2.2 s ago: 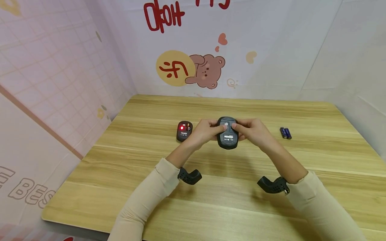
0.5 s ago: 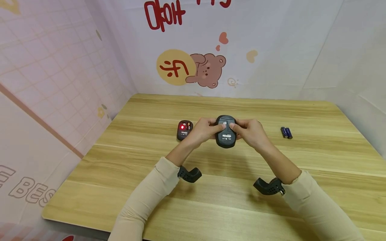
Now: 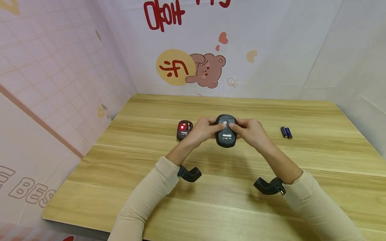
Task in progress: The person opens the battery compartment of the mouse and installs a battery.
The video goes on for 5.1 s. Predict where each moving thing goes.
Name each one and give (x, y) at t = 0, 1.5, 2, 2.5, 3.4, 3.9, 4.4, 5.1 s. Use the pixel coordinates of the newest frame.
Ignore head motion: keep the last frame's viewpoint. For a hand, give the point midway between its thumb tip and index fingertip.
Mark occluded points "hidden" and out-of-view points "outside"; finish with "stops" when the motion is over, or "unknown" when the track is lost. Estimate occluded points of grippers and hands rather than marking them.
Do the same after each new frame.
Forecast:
black wireless mouse: (226, 131) (227, 133) (227, 133) (226, 133) (225, 135) (224, 135) (219, 130) (218, 129)
curved black battery cover: (229, 118) (230, 114) (231, 113) (230, 112) (228, 112) (235, 104) (238, 114) (234, 129)
left hand: (226, 125) (226, 126) (226, 127) (225, 126) (226, 128) (223, 127) (218, 124) (217, 123)
right hand: (231, 122) (231, 122) (231, 122) (230, 121) (231, 118) (237, 113) (241, 122) (239, 135)

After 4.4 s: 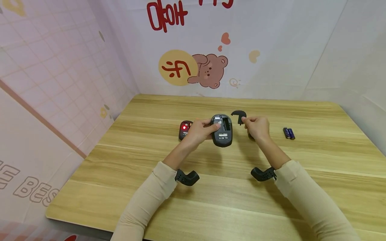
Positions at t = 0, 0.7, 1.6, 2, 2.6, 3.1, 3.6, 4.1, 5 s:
curved black battery cover: (241, 114) (237, 129) (237, 134) stops
blue AA battery: (286, 133) (286, 133) (286, 133) (286, 133) (286, 133) (286, 133) (286, 132) (281, 121) (254, 114)
right hand: (243, 122) (241, 136) (241, 140) (243, 136) (271, 120) (286, 130) (287, 133) (281, 121) (256, 113)

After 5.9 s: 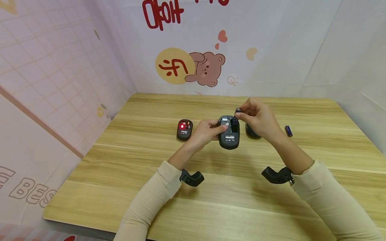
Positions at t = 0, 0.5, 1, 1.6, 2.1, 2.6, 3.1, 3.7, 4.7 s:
black wireless mouse: (229, 133) (228, 132) (226, 131) (229, 133) (228, 133) (227, 132) (224, 126) (219, 131) (219, 132)
blue AA battery: (236, 116) (233, 124) (231, 123) (232, 126) (233, 127) (232, 126) (228, 121) (223, 128) (222, 128)
left hand: (228, 125) (227, 124) (225, 122) (228, 124) (228, 125) (227, 123) (222, 118) (218, 123) (216, 124)
right hand: (239, 113) (234, 118) (232, 122) (234, 123) (234, 123) (234, 119) (242, 115) (245, 117) (249, 119)

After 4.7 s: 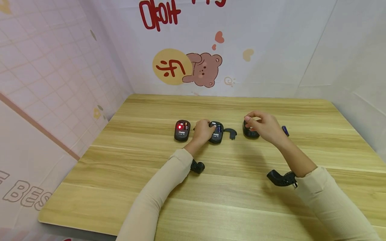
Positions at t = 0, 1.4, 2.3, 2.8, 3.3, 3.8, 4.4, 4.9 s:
curved black battery cover: (232, 133) (232, 133) (232, 133) (232, 133) (243, 124) (255, 116) (246, 118) (246, 117)
black wireless mouse: (250, 131) (253, 129) (254, 127) (255, 125) (253, 125) (251, 128) (242, 129) (243, 129)
left hand: (214, 124) (250, 122) (255, 128) (253, 125) (252, 119) (249, 118) (242, 120) (241, 118)
right hand: (246, 119) (258, 129) (255, 128) (259, 125) (258, 121) (256, 121) (249, 119) (246, 119)

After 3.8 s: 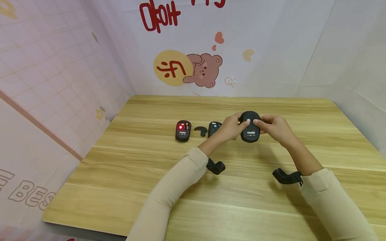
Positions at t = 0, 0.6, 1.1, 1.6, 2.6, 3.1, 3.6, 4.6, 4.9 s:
curved black battery cover: (253, 115) (245, 117) (245, 116) (246, 114) (247, 111) (248, 111) (251, 105) (265, 117) (264, 121)
black wireless mouse: (250, 127) (242, 129) (242, 129) (242, 130) (242, 131) (243, 133) (242, 132) (237, 128) (236, 126)
left hand: (249, 117) (242, 120) (240, 118) (240, 119) (241, 121) (241, 122) (239, 121) (234, 118) (234, 116)
right hand: (256, 120) (248, 119) (246, 119) (247, 121) (249, 120) (251, 118) (254, 114) (269, 123) (269, 127)

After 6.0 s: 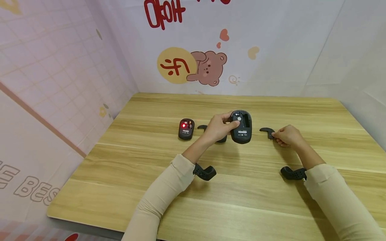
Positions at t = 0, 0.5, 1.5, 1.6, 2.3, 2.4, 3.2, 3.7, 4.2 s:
blue AA battery: (292, 131) (292, 131) (292, 131) (292, 131) (290, 130) (290, 130) (291, 124) (280, 125) (273, 118)
right hand: (275, 138) (275, 138) (300, 127) (300, 127) (289, 130) (289, 130) (288, 124) (278, 122) (273, 115)

